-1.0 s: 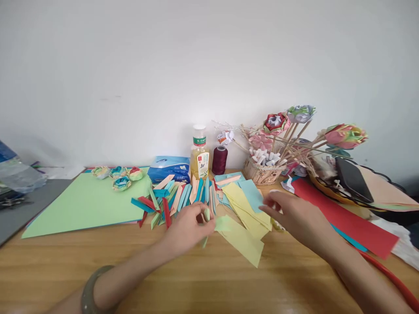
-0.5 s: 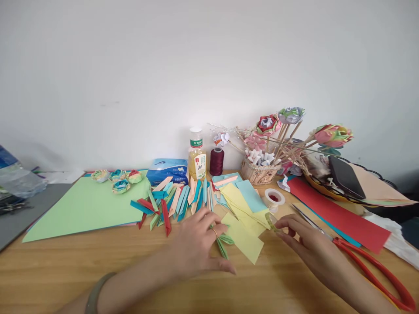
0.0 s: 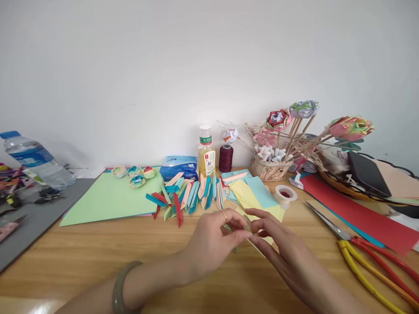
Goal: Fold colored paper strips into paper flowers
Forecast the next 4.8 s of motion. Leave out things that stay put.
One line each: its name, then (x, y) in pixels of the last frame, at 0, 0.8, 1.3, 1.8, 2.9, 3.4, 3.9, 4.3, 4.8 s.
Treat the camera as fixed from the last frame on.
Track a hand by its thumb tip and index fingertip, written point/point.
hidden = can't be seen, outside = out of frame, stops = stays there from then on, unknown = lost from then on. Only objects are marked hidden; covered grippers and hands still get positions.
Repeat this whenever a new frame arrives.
green folded paper flower: (234, 237) (234, 237) (234, 237) (234, 237) (233, 224) (234, 227) (231, 224) (231, 228) (233, 231)
left hand: (249, 230)/(248, 230) (238, 214)/(237, 222) (233, 216)/(229, 217) (238, 214)/(235, 219) (228, 230)/(230, 221) (232, 224)/(233, 228) (227, 236)/(235, 216) (228, 241)/(245, 219) (227, 242)/(245, 226)
right hand: (252, 232)/(251, 237) (242, 223)/(237, 216) (262, 213)/(256, 219) (273, 229)/(269, 221) (282, 219)/(277, 229) (255, 219)/(251, 230) (251, 229)/(249, 235) stops

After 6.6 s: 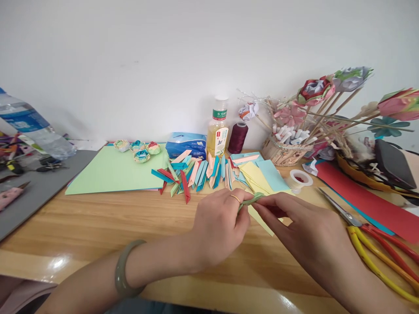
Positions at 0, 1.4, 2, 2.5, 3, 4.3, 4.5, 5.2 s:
green folded paper flower: (251, 201) (247, 204) (235, 198) (233, 197) (238, 191) (242, 198) (241, 197) (240, 205)
left hand: (244, 206)/(253, 200) (241, 193)/(255, 198) (241, 198)/(236, 188) (239, 194)/(235, 187) (238, 194)/(234, 193) (241, 202)/(237, 199) (242, 203)/(235, 197) (239, 203)/(233, 198)
right hand: (261, 203)/(259, 209) (266, 200)/(259, 205) (243, 178)/(237, 184) (249, 188)/(236, 186) (245, 189)/(241, 187) (243, 200)/(247, 202) (242, 197)/(247, 201) (241, 200)/(240, 199)

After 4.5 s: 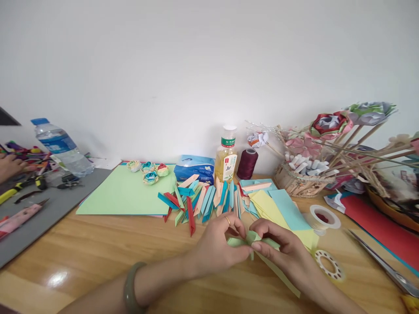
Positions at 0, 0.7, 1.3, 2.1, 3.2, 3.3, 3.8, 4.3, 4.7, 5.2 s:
green folded paper flower: (251, 240) (249, 248) (249, 250) (250, 248) (253, 242) (254, 243) (253, 250) stops
left hand: (252, 249)/(243, 240) (248, 246)/(241, 238) (248, 248)/(245, 239) (247, 245)/(245, 241) (248, 243)/(253, 242) (249, 243)/(253, 242) (247, 249)/(250, 253) (245, 254)/(249, 251) (250, 253)/(249, 246) (252, 259)/(249, 249)
right hand: (251, 240)/(258, 246) (251, 242)/(249, 239) (248, 242)/(247, 242) (249, 238)/(252, 239) (259, 243)/(265, 252) (259, 244)/(266, 253) (256, 251)/(261, 260) (252, 247)/(264, 251) (252, 247)/(259, 247) (253, 247)/(259, 249)

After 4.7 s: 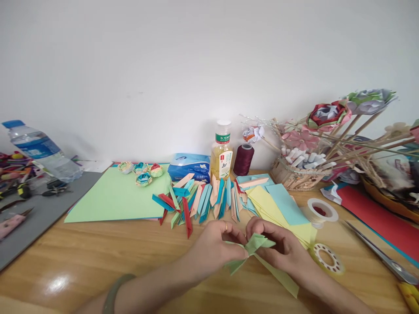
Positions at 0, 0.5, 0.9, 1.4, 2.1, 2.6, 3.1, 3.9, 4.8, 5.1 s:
green folded paper flower: (250, 249) (249, 251) (249, 254) (250, 254) (250, 259) (244, 244) (243, 246) (240, 243) (235, 247) (240, 244)
left hand: (250, 255)/(248, 246) (252, 262)/(248, 251) (251, 260)/(247, 254) (249, 251)/(249, 253) (249, 261)/(248, 255) (247, 243)/(242, 237) (247, 244)/(240, 238) (243, 237)/(237, 233) (234, 236)/(236, 239) (235, 231)/(238, 223)
right hand: (251, 248)/(258, 247) (252, 249)/(258, 250) (252, 252)/(258, 252) (256, 249)/(258, 253) (255, 253)/(253, 253) (246, 238)/(245, 239) (244, 238)/(244, 239) (243, 235)/(243, 238) (247, 240)/(244, 240) (253, 237)/(249, 242)

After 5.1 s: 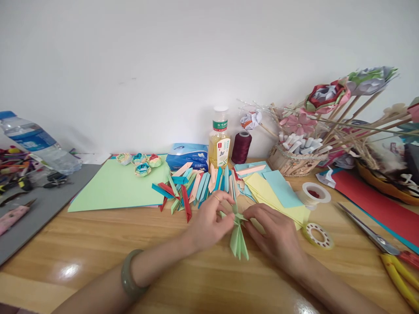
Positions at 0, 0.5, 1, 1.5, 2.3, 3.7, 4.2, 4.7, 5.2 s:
green folded paper flower: (237, 225) (238, 206) (239, 210) (237, 209) (240, 205) (242, 218) (244, 219) (245, 220) (247, 223)
left hand: (232, 214)/(235, 206) (232, 209)/(234, 210) (233, 212)/(234, 213) (231, 208)/(230, 211) (227, 207)/(227, 209) (242, 222)/(243, 215) (240, 222)/(245, 217) stops
right hand: (250, 218)/(246, 223) (251, 210)/(249, 211) (247, 208)/(250, 214) (247, 210)/(250, 214) (267, 192)/(262, 197) (251, 227)/(245, 221) (251, 227)/(247, 223) (252, 227)/(247, 225) (254, 226)/(250, 231)

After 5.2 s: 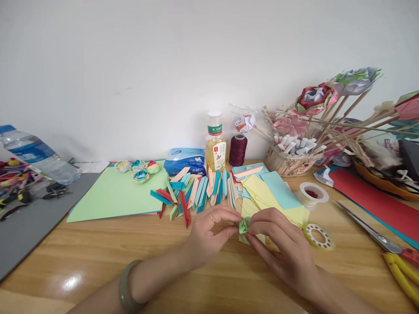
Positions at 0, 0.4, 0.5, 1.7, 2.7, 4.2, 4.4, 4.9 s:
green folded paper flower: (244, 227) (241, 224) (240, 224) (240, 227) (238, 233) (240, 230) (241, 230) (233, 210)
left hand: (239, 227)/(243, 223) (239, 226)/(239, 222) (238, 226)/(238, 222) (239, 231)/(236, 232) (240, 227)/(234, 221) (231, 218)/(234, 217) (235, 217)/(237, 209) (223, 213)/(230, 218)
right hand: (251, 230)/(247, 235) (251, 226)/(251, 237) (249, 226)/(251, 235) (244, 230)/(248, 236) (238, 225)/(242, 222) (248, 224)/(244, 228) (250, 222)/(249, 229) (241, 215)/(243, 220)

